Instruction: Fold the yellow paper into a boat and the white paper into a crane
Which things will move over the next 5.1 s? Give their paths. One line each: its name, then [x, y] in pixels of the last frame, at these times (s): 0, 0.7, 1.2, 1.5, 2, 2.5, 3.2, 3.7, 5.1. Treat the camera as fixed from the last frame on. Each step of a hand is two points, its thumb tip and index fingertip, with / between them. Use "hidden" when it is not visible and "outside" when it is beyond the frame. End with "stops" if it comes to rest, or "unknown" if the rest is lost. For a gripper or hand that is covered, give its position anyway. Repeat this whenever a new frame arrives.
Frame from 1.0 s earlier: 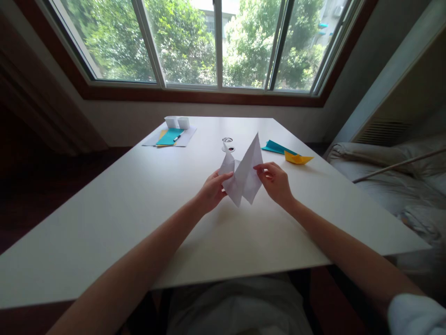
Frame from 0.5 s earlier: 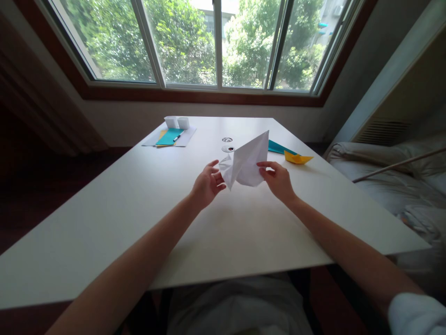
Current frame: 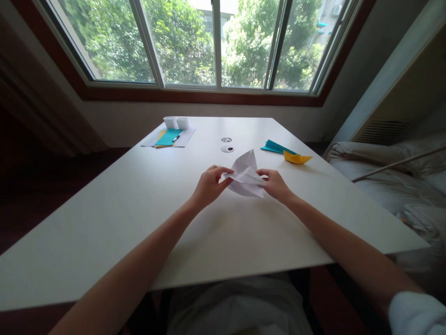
white origami paper: [245, 177] [234, 180] [236, 181] [236, 176] [234, 174] [234, 174] [236, 171] [233, 175] [228, 192]
left hand: [231, 179]/[233, 168] [233, 176]/[230, 180] [238, 178]/[235, 182] [235, 178]/[232, 183] [229, 183]/[229, 179] [228, 176]/[226, 178] [228, 183]/[224, 172] [211, 177]/[215, 164] [215, 212]/[217, 183]
right hand: [253, 180]/[250, 176] [245, 186]/[239, 181] [242, 190]/[239, 180] [243, 190]/[239, 185] [242, 188]/[241, 191] [239, 192]/[239, 193] [244, 188]/[244, 190] [249, 186]/[248, 187] [276, 165]/[279, 154]

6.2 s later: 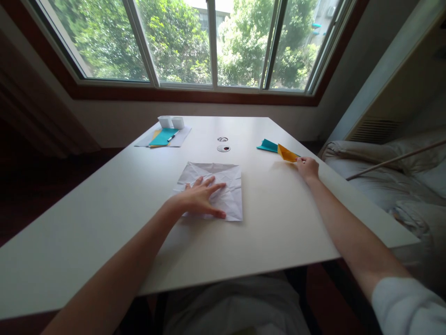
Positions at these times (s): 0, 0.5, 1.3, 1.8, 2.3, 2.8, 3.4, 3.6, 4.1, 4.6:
white origami paper: [211, 189] [196, 182] stops
yellow origami paper: [289, 155] [244, 165] [237, 175] [239, 178] [251, 180] [243, 194] [231, 174] [233, 180] [231, 178] [219, 173]
left hand: [223, 217]/[225, 184] [228, 186]/[224, 167] [235, 186]/[236, 173] [228, 182]/[234, 173] [235, 189]/[240, 181] [241, 190]/[239, 195] [229, 174]/[231, 176] [236, 180]/[238, 182] [232, 177]/[234, 178] [216, 166]/[216, 168]
right hand: [298, 158]/[297, 160] [259, 166]/[255, 165] [245, 178]/[242, 179] [248, 179]/[247, 178] [257, 165]/[257, 168] [246, 178]/[246, 178] [239, 190]/[238, 182] [236, 191]/[236, 189] [239, 191]/[233, 190] [239, 196]/[236, 196]

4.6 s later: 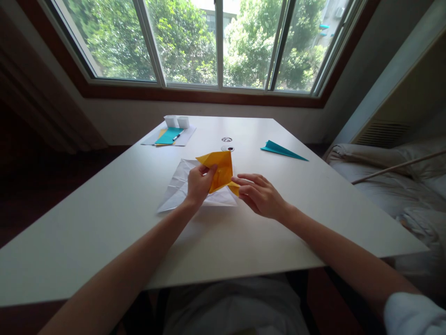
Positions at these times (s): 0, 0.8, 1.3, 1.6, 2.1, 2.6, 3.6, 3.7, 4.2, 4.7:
yellow origami paper: [220, 172] [229, 180] [231, 181] [233, 184] [238, 179] [238, 175] [240, 182] stops
left hand: [219, 166]/[218, 168] [227, 171]/[227, 174] [229, 173]/[229, 176] [232, 176]/[233, 176] [237, 194]/[237, 183] [222, 182]/[228, 167] [234, 184]/[236, 181] [233, 181]/[234, 184] [231, 174]/[230, 179] [242, 189]/[236, 179]
right hand: [240, 196]/[238, 196] [240, 190]/[232, 183] [239, 191]/[232, 189] [239, 191]/[235, 190] [241, 181]/[242, 182] [246, 175]/[247, 177] [249, 177]/[249, 175] [247, 179]/[249, 174] [243, 184]/[245, 184] [244, 183]/[242, 183]

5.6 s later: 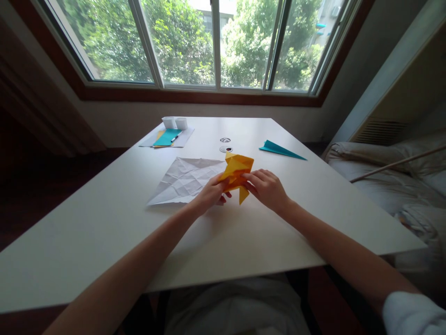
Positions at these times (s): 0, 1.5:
yellow origami paper: [237, 174] [232, 184]
right hand: [244, 182]/[243, 178] [243, 193]/[243, 194]

